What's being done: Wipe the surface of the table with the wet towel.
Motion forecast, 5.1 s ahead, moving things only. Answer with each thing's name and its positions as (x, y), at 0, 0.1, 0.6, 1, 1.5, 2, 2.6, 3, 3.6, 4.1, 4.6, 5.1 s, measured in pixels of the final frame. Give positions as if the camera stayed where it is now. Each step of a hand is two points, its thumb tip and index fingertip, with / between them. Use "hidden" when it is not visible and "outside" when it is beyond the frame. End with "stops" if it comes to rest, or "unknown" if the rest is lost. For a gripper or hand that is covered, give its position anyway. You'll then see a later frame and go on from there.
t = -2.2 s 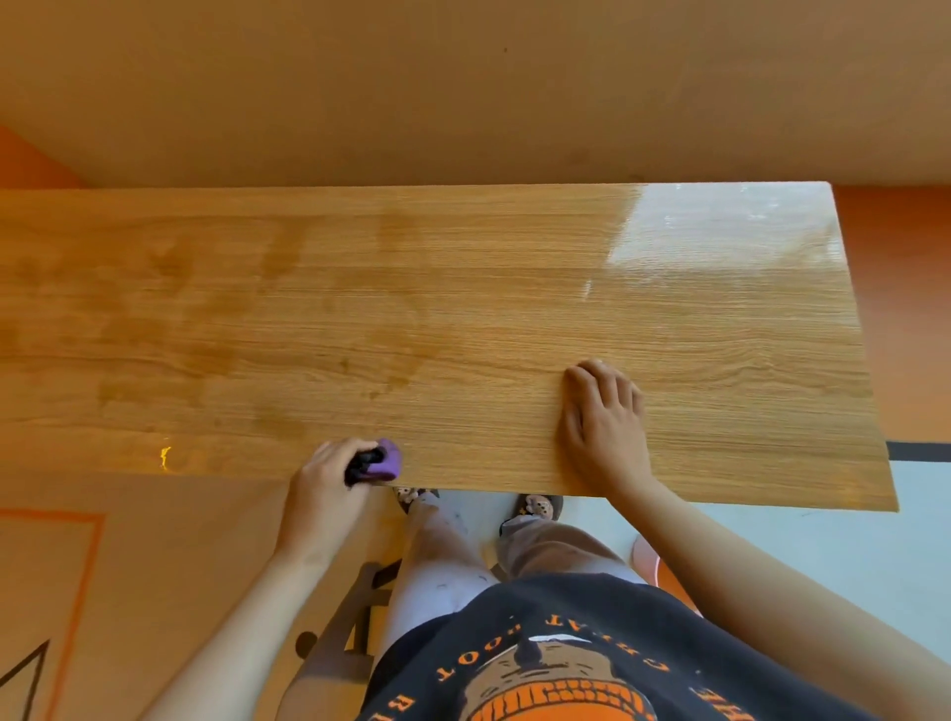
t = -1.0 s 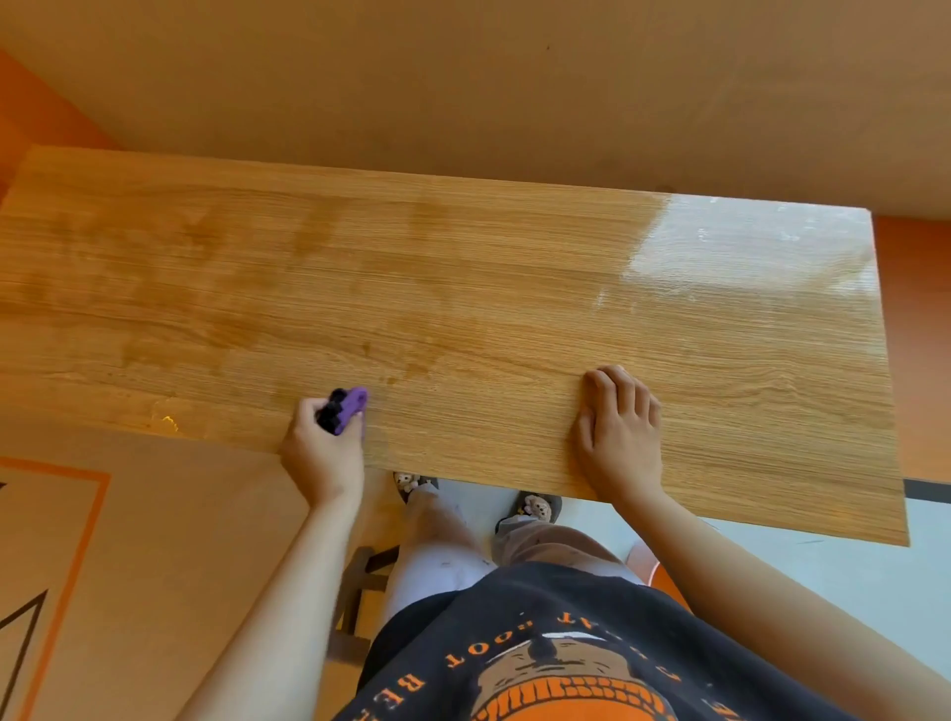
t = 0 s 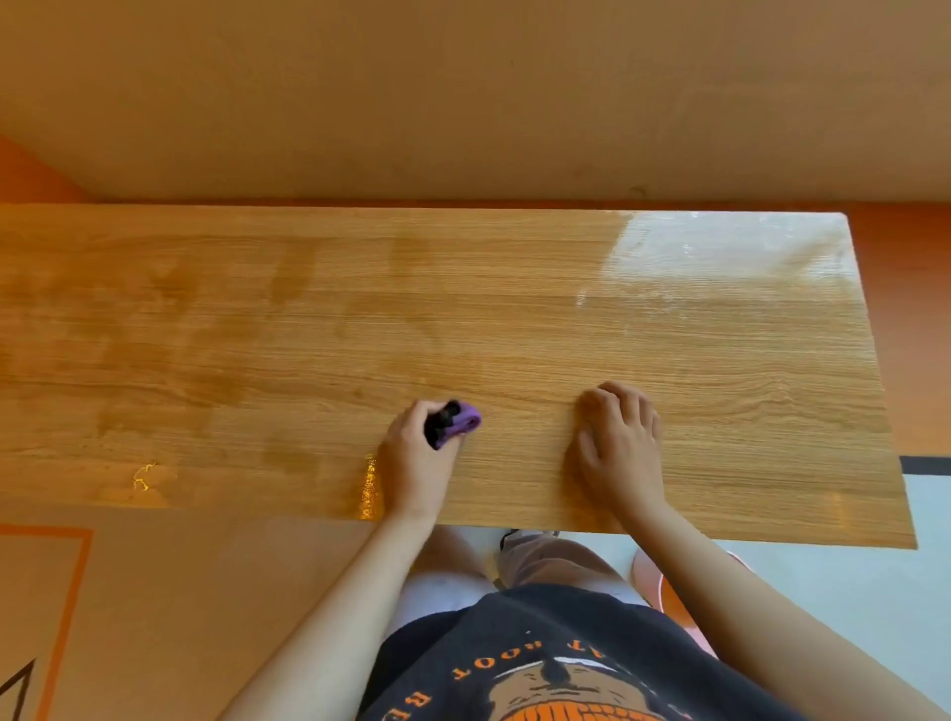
folded purple and black towel: (452, 424) (511, 422) (328, 369) (483, 406) (320, 313) (425, 324) (341, 273) (481, 267) (432, 245) (358, 202) (491, 209) (327, 266)
left hand: (462, 434)/(449, 418) (509, 434)/(502, 411) (341, 378)/(325, 366) (464, 420)/(474, 397) (332, 322)/(318, 314) (441, 324)/(416, 332) (348, 267)/(327, 273) (485, 267)/(465, 259) (438, 240)/(415, 241) (362, 201)/(337, 201) (497, 208)/(476, 204) (334, 263)/(310, 264)
right hand: (588, 428)/(590, 397) (571, 414)/(577, 378) (558, 402)/(573, 371) stops

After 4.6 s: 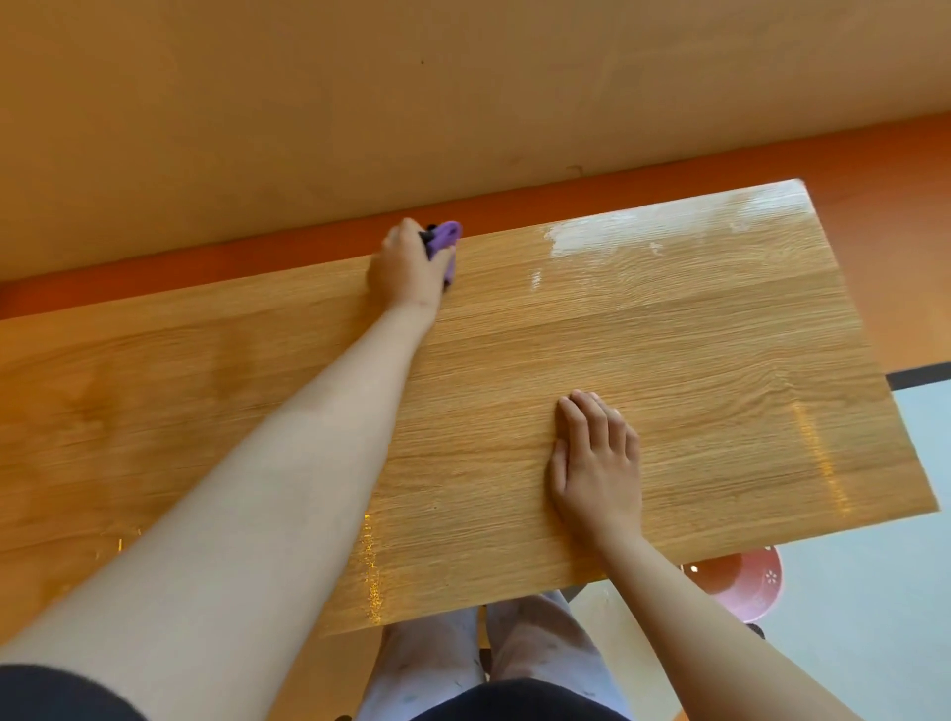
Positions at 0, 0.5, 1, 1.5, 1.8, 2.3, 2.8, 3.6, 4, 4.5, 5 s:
folded purple and black towel: (441, 245) (272, 345) (221, 440) (215, 440) (225, 363) (268, 265) (285, 413) (293, 460) (307, 380) (316, 600) (276, 547)
left hand: (449, 243)/(424, 242) (278, 341)/(250, 348) (226, 433)/(199, 448) (221, 435)/(198, 434) (227, 362)/(214, 348) (271, 268)/(263, 252) (288, 425)/(293, 401) (301, 476)/(299, 459) (304, 393)/(305, 381) (313, 609)/(323, 587) (280, 556)/(273, 541)
right hand: (562, 442)/(570, 401) (562, 443)/(567, 403) (561, 447)/(566, 408) (376, 487)/(389, 450) (374, 485)/(391, 445) (376, 485)/(394, 444) (376, 486)/(395, 444) (375, 486)/(392, 446) (382, 484)/(392, 443) (442, 511)/(456, 470) (442, 518)/(454, 475)

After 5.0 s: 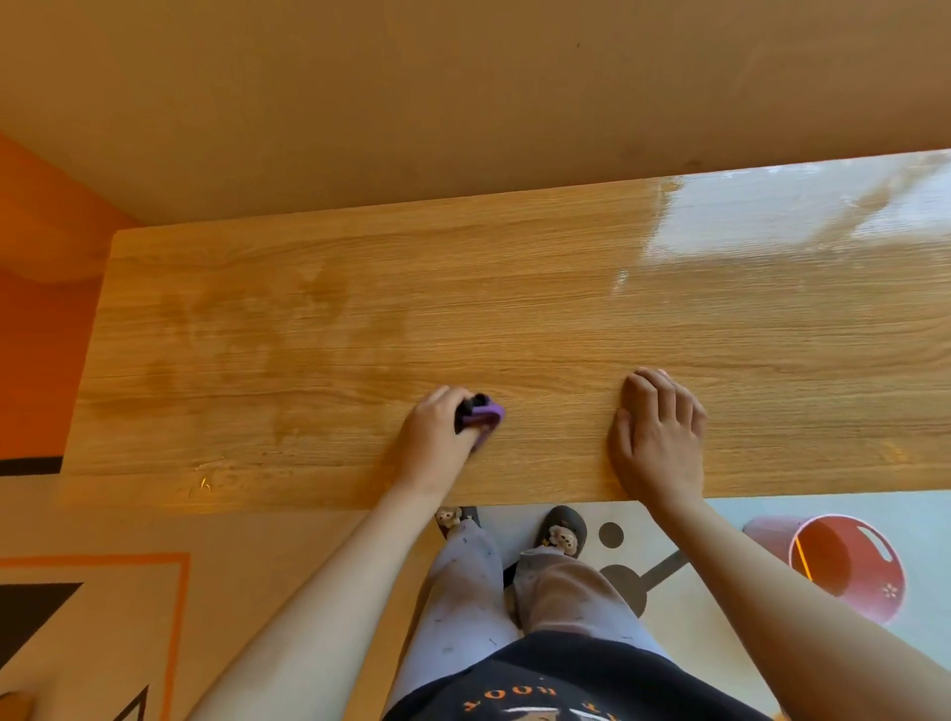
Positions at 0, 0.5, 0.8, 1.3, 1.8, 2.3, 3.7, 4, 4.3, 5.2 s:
folded purple and black towel: (478, 416) (410, 473) (336, 470) (437, 442) (431, 437) (248, 399) (318, 323) (324, 345) (400, 294) (268, 283)
left hand: (481, 424)/(475, 411) (420, 476)/(402, 482) (348, 470)/(330, 479) (445, 447)/(428, 447) (437, 447)/(424, 439) (260, 402)/(239, 401) (332, 331)/(316, 326) (340, 352)/(324, 347) (406, 300)/(394, 291) (278, 284)/(258, 283)
right hand: (627, 414)/(635, 382) (627, 414)/(633, 383) (627, 413)/(633, 383) (626, 416)/(634, 386) (542, 412)/(545, 380) (495, 400)/(511, 372) stops

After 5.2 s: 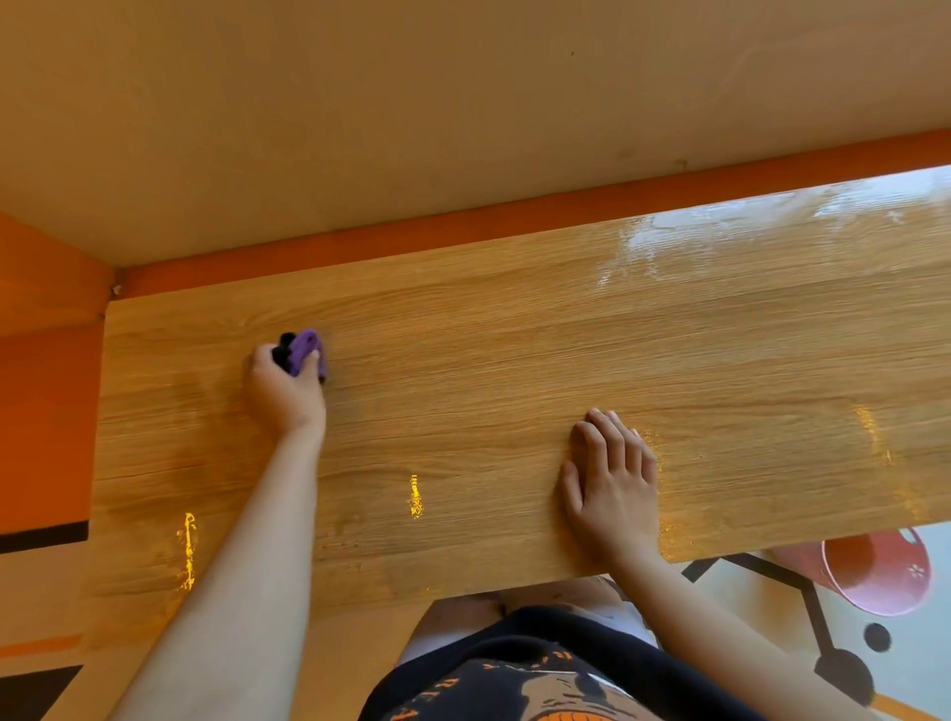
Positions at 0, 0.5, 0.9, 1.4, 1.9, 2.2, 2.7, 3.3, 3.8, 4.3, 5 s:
folded purple and black towel: (300, 352) (485, 303) (384, 283) (450, 235) (254, 301) (394, 287) (374, 345) (372, 450) (423, 597) (445, 596) (470, 567)
left hand: (311, 353)/(288, 353) (492, 314)/(476, 301) (395, 290)/(375, 281) (452, 241)/(438, 234) (266, 302)/(239, 299) (399, 295)/(389, 279) (378, 354)/(377, 343) (377, 462)/(373, 448) (404, 610)/(424, 590) (463, 591)/(446, 601) (461, 618)/(462, 567)
right hand: (572, 463)/(585, 426) (572, 461)/(585, 425) (572, 461)/(585, 425) (573, 461)/(587, 424) (572, 461)/(585, 424) (570, 462)/(583, 427) (571, 462)/(583, 427) (569, 463)/(583, 427) (571, 463)/(582, 431) (526, 627)/(508, 610) (440, 569)/(457, 536)

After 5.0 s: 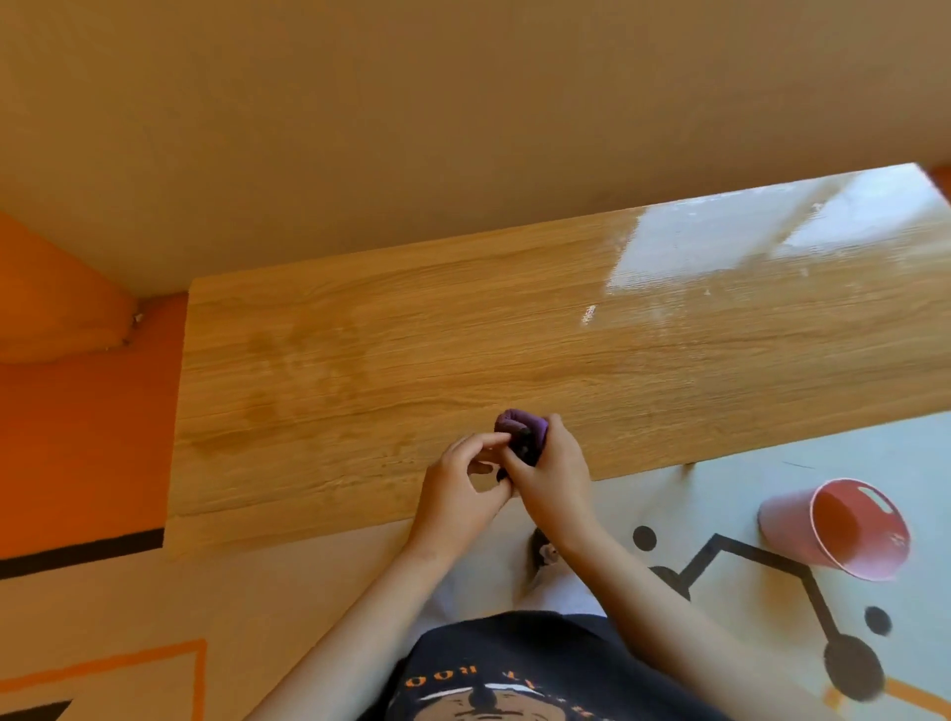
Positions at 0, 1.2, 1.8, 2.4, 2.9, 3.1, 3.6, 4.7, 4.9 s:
folded purple and black towel: (520, 439) (617, 418) (652, 424) (312, 503) (428, 465) (292, 480) (431, 429) (295, 419) (409, 323)
left hand: (516, 478)/(515, 436) (522, 470)/(508, 426) (468, 469)/(457, 424) (178, 522)/(146, 499) (180, 525)/(182, 521) (182, 524)/(180, 516) (183, 524)/(184, 523) (179, 478)/(184, 495) (177, 479)/(179, 487)
right hand: (496, 443)/(507, 420) (613, 426)/(622, 414) (644, 421)/(658, 417) (304, 509)/(320, 492) (420, 468)/(440, 459) (286, 480)/(302, 468) (424, 432)/(447, 424) (289, 424)/(295, 399) (406, 328)/(415, 312)

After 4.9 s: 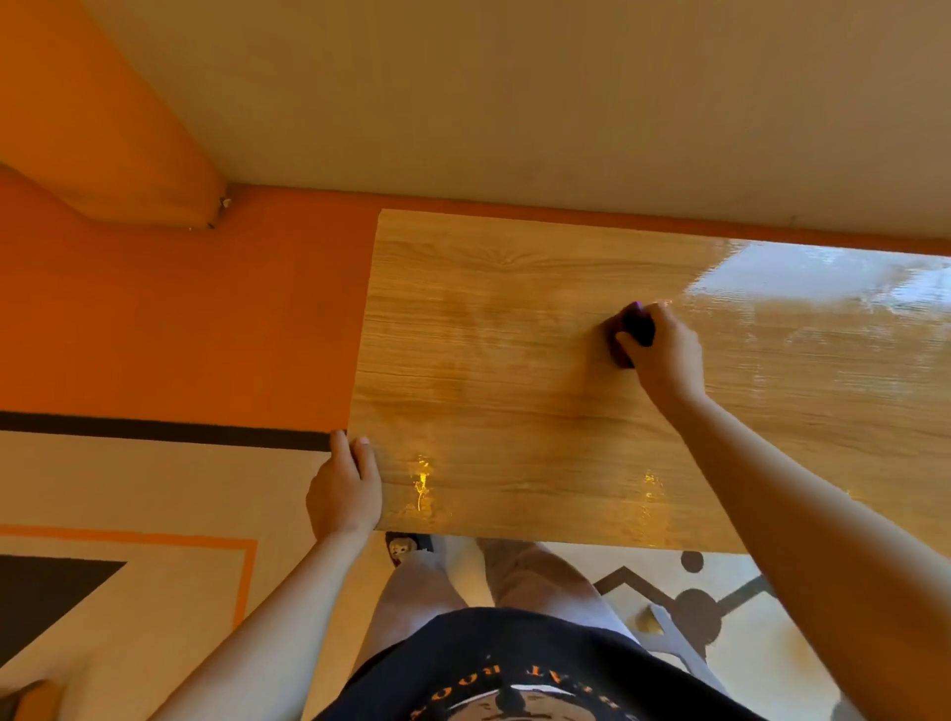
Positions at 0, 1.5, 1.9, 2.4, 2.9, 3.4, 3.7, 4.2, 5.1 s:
folded purple and black towel: (630, 330) (583, 247) (427, 340) (577, 217) (456, 246) (435, 408) (442, 330) (428, 487) (463, 512)
right hand: (628, 336)/(640, 319) (586, 251)/(591, 225) (430, 343)/(423, 315) (579, 221)/(583, 192) (458, 248)/(449, 221) (436, 415)/(417, 388) (442, 333)/(429, 306) (428, 497)/(417, 468) (457, 525)/(457, 489)

